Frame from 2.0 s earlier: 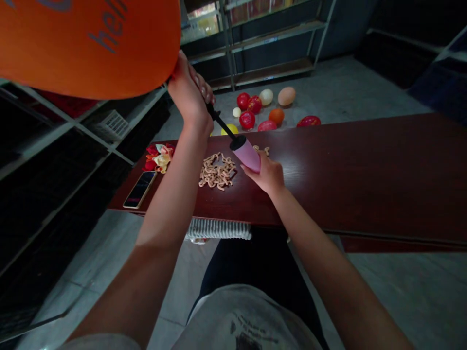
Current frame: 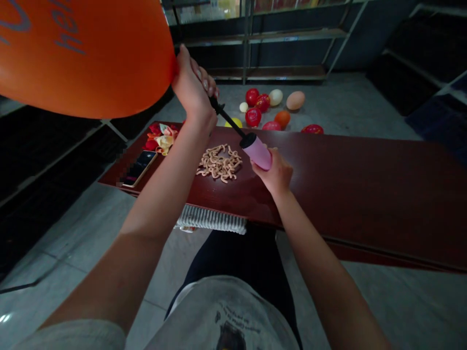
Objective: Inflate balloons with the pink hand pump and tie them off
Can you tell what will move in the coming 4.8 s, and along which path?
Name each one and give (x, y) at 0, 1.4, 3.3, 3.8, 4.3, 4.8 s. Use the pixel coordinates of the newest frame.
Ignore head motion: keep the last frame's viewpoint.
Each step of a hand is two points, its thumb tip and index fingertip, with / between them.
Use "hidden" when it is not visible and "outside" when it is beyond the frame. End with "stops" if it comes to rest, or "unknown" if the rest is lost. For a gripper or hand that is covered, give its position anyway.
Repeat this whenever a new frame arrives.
orange Hello Kitty balloon: (80, 51) (15, 63) (97, 102) (103, 118) (158, 44) (123, 81)
pink hand pump: (255, 151) (241, 159) (241, 160) (244, 162) (257, 152) (250, 154)
left hand: (181, 46)/(192, 75) (136, 75)/(146, 97) (178, 105)/(176, 120) (165, 111)/(164, 123) (224, 102)/(228, 120) (207, 105)/(208, 119)
right hand: (253, 161)/(264, 152) (245, 170)/(256, 156) (247, 167)/(254, 158) (249, 168)/(255, 157) (256, 161)/(266, 150) (251, 163)/(260, 150)

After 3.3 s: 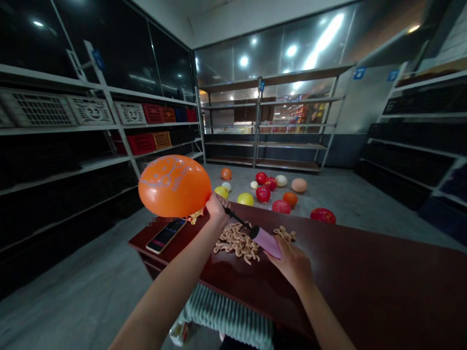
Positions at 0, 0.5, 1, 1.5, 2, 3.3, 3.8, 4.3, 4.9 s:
orange Hello Kitty balloon: (174, 186) (172, 194) (220, 163) (196, 178) (138, 196) (195, 188) (139, 192) (166, 202) (198, 179)
pink hand pump: (264, 240) (266, 242) (277, 234) (271, 235) (258, 242) (269, 236) (258, 241) (285, 237) (295, 241)
left hand: (220, 191)/(216, 201) (210, 193)/(208, 201) (251, 192)/(254, 205) (239, 193)/(240, 203) (198, 195)/(197, 205) (237, 197)/(235, 204) (198, 197)/(196, 206) (215, 193)/(216, 203) (252, 195)/(255, 210)
right hand: (269, 248)/(275, 239) (270, 249)/(275, 238) (276, 243)/(285, 233) (272, 244)/(280, 232) (267, 248)/(271, 238) (274, 245)/(279, 234) (269, 250)/(271, 238) (297, 248)/(300, 232) (307, 257)/(309, 240)

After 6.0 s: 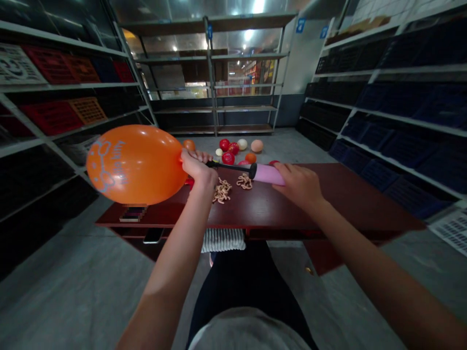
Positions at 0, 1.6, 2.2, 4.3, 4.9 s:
orange Hello Kitty balloon: (136, 165) (121, 160) (145, 158) (241, 147) (244, 144)
pink hand pump: (264, 174) (239, 179) (231, 174) (254, 189) (254, 189)
left hand: (189, 149)/(192, 160) (188, 148)/(198, 164) (201, 151)/(211, 165) (238, 176)/(237, 183) (241, 171)/(239, 180)
right hand: (275, 182)/(275, 168) (248, 190)/(246, 176) (228, 186)/(227, 172) unknown

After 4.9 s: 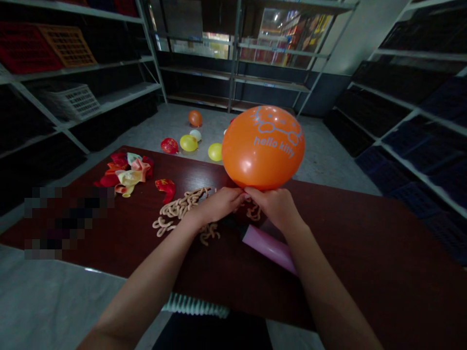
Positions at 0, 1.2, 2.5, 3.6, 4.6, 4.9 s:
orange Hello Kitty balloon: (263, 148) (292, 130) (247, 117) (250, 142) (258, 129) (274, 69)
piece of beige string: hidden (221, 164) (244, 128) (236, 137) (270, 142) (273, 163)
left hand: (248, 195)/(241, 207) (233, 137)/(228, 138) (253, 139)/(260, 143) (239, 115)/(242, 124) (248, 123)/(249, 144) (258, 151)/(263, 145)
right hand: (251, 194)/(247, 192) (271, 162)/(264, 160) (243, 143)/(233, 144) (237, 154)/(234, 166) (275, 138)/(290, 152) (263, 142)/(276, 152)

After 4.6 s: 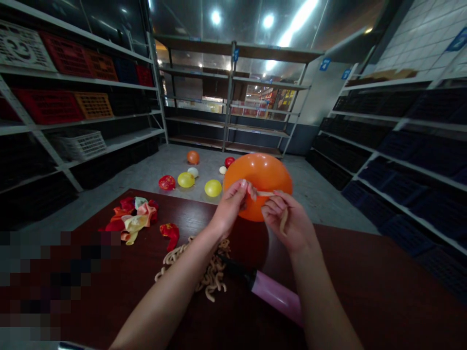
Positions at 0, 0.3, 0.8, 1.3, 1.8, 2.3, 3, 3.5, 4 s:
orange Hello Kitty balloon: (258, 185) (265, 147) (258, 178) (254, 176) (251, 170) (271, 190) (259, 190) (256, 172) (248, 183)
piece of beige string: (269, 195) (273, 211) (255, 200) (244, 198) (246, 200) (242, 198) (235, 193) (257, 199) (256, 196)
left hand: (250, 182)/(252, 196) (259, 201)/(263, 195) (251, 192)/(251, 196) (247, 188)/(246, 193) (252, 190)/(250, 196) (254, 190)/(248, 194) (253, 182)/(243, 184) (263, 201)/(271, 190) (259, 197)/(258, 193)
right hand: (272, 192)/(285, 202) (263, 196)/(274, 203) (265, 188)/(267, 199) (257, 203)/(251, 197) (255, 202)/(253, 205) (257, 202)/(252, 206) (248, 198)/(246, 200) (263, 192)/(260, 194) (264, 193)/(258, 193)

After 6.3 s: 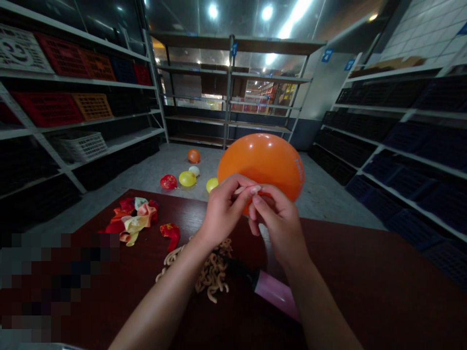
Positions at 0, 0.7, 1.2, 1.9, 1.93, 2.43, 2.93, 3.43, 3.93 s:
orange Hello Kitty balloon: (261, 171) (261, 164) (268, 164) (283, 161) (283, 160) (262, 167) (213, 153) (186, 178) (186, 178)
pink hand pump: (273, 292) (273, 292) (273, 292) (273, 292) (273, 292) (273, 292) (268, 290) (262, 289) (243, 301)
piece of beige string: (250, 190) (254, 187) (258, 186) (233, 186) (233, 186) (234, 185) hidden hidden hidden
uninflated red balloon: (171, 234) (171, 234) (171, 234) (171, 234) (171, 234) (171, 234) (171, 234) (167, 239) (144, 250)
left hand: (257, 186)/(257, 190) (263, 197)/(258, 176) (265, 191)/(266, 179) (228, 165)/(228, 174) (227, 165)/(227, 173) (228, 167)/(226, 176) (249, 201)/(252, 192) (170, 234)/(173, 215) (162, 234)/(162, 242)
right hand: (252, 195)/(249, 193) (254, 197)/(253, 194) (259, 192)/(257, 192) (240, 202)/(248, 202) (240, 203)/(247, 202) (245, 198)/(247, 194) (273, 285)/(269, 263) (260, 295)/(259, 273) (243, 268)/(225, 277)

